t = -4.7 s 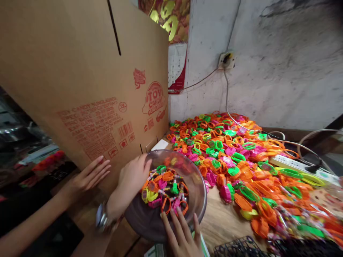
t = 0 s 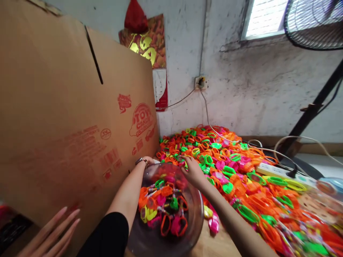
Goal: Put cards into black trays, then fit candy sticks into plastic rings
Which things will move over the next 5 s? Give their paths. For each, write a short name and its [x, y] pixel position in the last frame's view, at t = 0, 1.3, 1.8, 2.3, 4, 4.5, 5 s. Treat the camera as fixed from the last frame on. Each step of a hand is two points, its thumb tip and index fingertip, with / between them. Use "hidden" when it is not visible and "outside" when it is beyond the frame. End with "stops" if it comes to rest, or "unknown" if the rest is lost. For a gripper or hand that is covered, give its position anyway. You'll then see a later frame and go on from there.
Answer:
translucent purple bowl of plastic rings: [165, 208] [167, 200] [168, 201] [166, 202] [167, 199] [168, 200] [166, 206]
right hand: [183, 166]/[179, 157] [185, 173]/[181, 165] [185, 178]/[181, 168] [189, 184]/[186, 174] [191, 184]/[190, 175] [191, 184]/[189, 175] [195, 181]/[193, 172]

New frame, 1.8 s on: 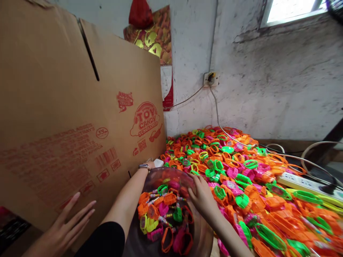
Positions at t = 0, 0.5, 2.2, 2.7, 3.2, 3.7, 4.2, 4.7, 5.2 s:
translucent purple bowl of plastic rings: [170, 213] [169, 213] [170, 210] [170, 211] [167, 221] [184, 252] stops
right hand: [191, 186]/[187, 174] [196, 193]/[192, 181] [198, 193]/[196, 182] [198, 193]/[196, 182] [203, 191]/[201, 179] unknown

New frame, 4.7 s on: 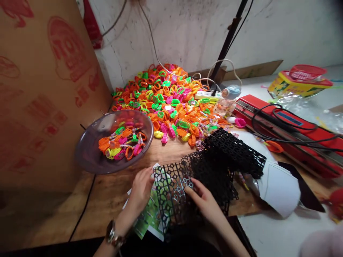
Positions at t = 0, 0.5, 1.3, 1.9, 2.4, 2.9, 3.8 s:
single black lattice tray: [176, 194] [182, 182] [173, 177] stops
green printed card: hidden [141, 191] [152, 203] [157, 208] [163, 192] [165, 198] [159, 200]
left hand: [155, 176]/[157, 170] [133, 195]/[131, 183] [154, 199]/[160, 201] [157, 203]/[163, 203] [155, 202]/[160, 195] [158, 203]/[161, 194] [155, 196]/[165, 207]
right hand: [190, 183]/[187, 175] [192, 174]/[198, 162] [159, 191]/[152, 189] [162, 197]/[157, 197] [166, 193]/[166, 178] [171, 187]/[181, 170] [168, 198]/[161, 172]

